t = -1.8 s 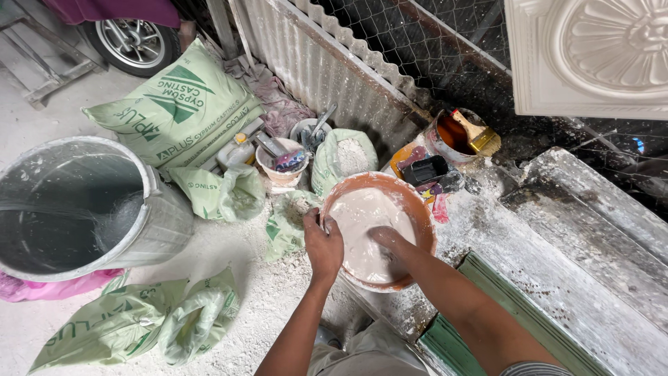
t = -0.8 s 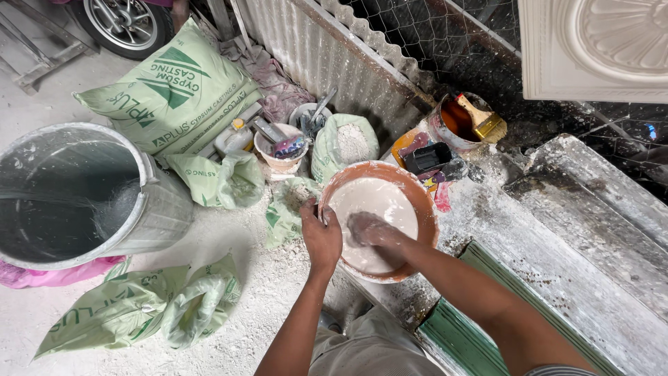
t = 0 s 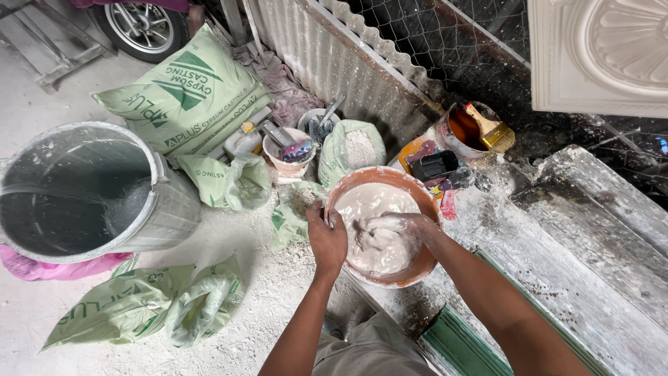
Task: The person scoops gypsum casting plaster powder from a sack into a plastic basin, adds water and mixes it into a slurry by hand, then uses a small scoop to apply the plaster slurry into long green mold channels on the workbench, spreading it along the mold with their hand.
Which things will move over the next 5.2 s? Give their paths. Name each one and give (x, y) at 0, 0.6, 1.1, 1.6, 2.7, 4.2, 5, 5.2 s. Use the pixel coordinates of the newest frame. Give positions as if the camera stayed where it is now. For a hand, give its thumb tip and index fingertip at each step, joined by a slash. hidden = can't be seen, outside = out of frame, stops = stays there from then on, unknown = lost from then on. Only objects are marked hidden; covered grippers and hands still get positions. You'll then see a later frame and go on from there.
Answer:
right hand: (377, 238)/(377, 237) (359, 233)/(368, 233) (367, 240)/(373, 236) (346, 231)/(345, 226) (359, 234)/(364, 234) (365, 243)/(369, 242) (360, 238)/(364, 237) (355, 218)/(357, 217)

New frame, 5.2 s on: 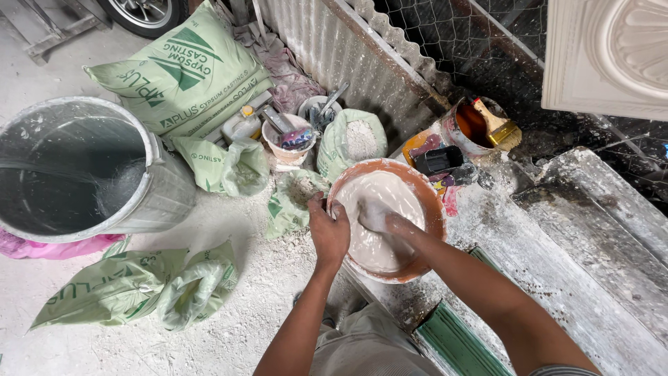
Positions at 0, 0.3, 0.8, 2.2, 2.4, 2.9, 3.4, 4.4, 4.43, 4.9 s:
orange plastic basin: (385, 220) (385, 220) (387, 220) (379, 211) stops
left hand: (336, 206)/(320, 194) (336, 206)/(319, 193) (336, 206)/(320, 193) (326, 194)/(303, 188) (324, 193)/(301, 185) stops
right hand: (356, 209)/(357, 208) (348, 231)/(350, 232) (382, 225)/(377, 221) (358, 213)/(353, 211) (348, 201)/(344, 198) (350, 218)/(349, 216) (345, 214)/(345, 212) (343, 225)/(345, 223) (343, 225)/(345, 223) (348, 220)/(349, 218)

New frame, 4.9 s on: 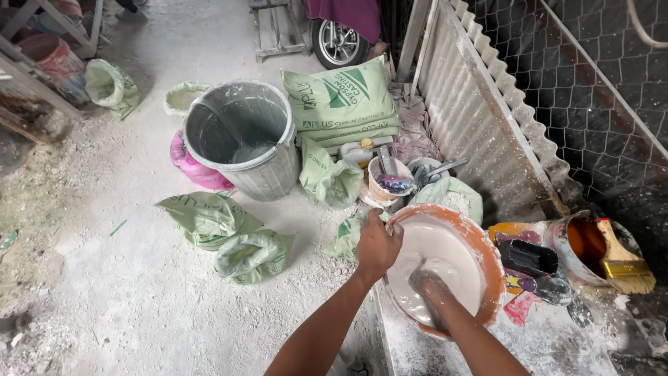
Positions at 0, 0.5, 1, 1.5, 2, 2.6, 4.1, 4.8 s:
left hand: (397, 227)/(378, 212) (401, 228)/(379, 211) (404, 228)/(383, 211) (405, 229)/(386, 214) (406, 234)/(387, 218) (407, 241)/(394, 226) stops
right hand: (409, 276)/(411, 276) (407, 278)/(409, 278) (416, 287)/(419, 288) (434, 289)/(438, 291) (441, 297)/(444, 299) (417, 319)/(420, 322) (422, 310)/(424, 313) (415, 321)/(417, 324)

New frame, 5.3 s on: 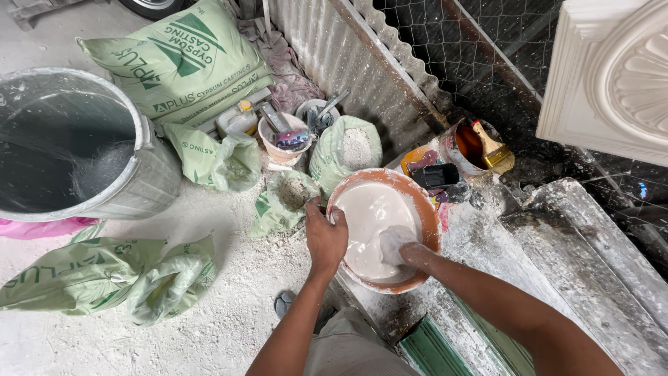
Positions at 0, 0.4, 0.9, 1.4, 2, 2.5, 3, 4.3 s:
orange plastic basin: (383, 230) (382, 230) (382, 231) (381, 230) (380, 230) (377, 228) (371, 225) (370, 218)
left hand: (336, 211)/(317, 198) (335, 210)/(316, 199) (336, 211)/(315, 198) (334, 209)/(315, 198) (334, 209)/(312, 198) (331, 206)/(308, 195) (315, 196)/(299, 189) (307, 190)/(292, 187)
right hand: (387, 260)/(395, 256) (366, 244)/(372, 243) (370, 253)/(374, 250) (362, 255)/(366, 253) (364, 241)/(367, 237) (362, 256)/(366, 251) (342, 237)/(345, 231) (336, 230)/(337, 221)

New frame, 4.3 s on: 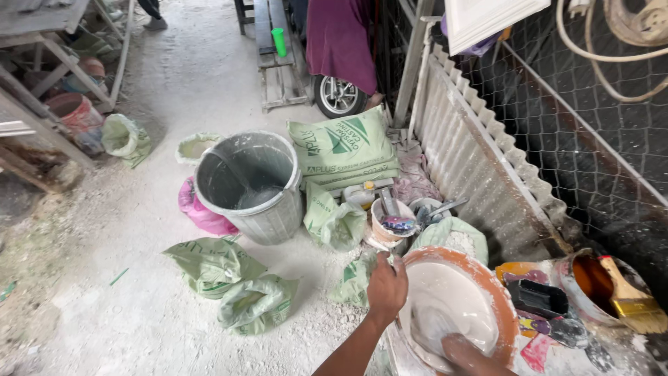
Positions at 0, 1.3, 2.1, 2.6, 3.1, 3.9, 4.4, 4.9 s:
right hand: (415, 317)/(421, 311) (443, 332)/(440, 326) (437, 342)/(437, 339) (417, 343)/(418, 341) (440, 355)/(443, 353) (467, 330)/(466, 330) (436, 351)/(436, 351) (441, 331)/(442, 331)

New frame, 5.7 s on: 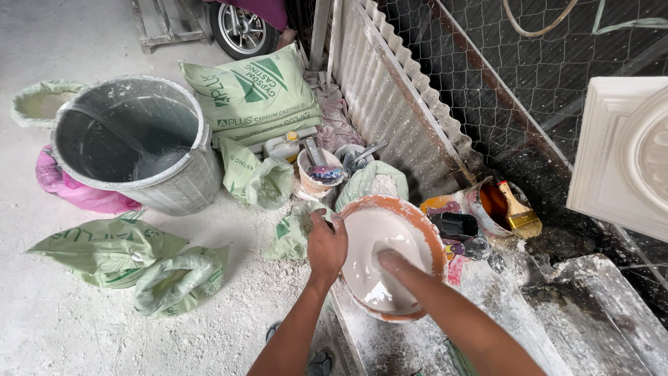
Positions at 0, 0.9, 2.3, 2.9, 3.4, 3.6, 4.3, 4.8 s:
left hand: (336, 216)/(323, 209) (340, 220)/(327, 214) (341, 231)/(333, 222) stops
right hand: (372, 262)/(376, 262) (388, 306)/(397, 305) (372, 278)/(364, 273) (392, 297)/(392, 296) (357, 303)/(361, 303) (360, 287)/(364, 288) (389, 304)/(390, 307) (366, 311)/(366, 310)

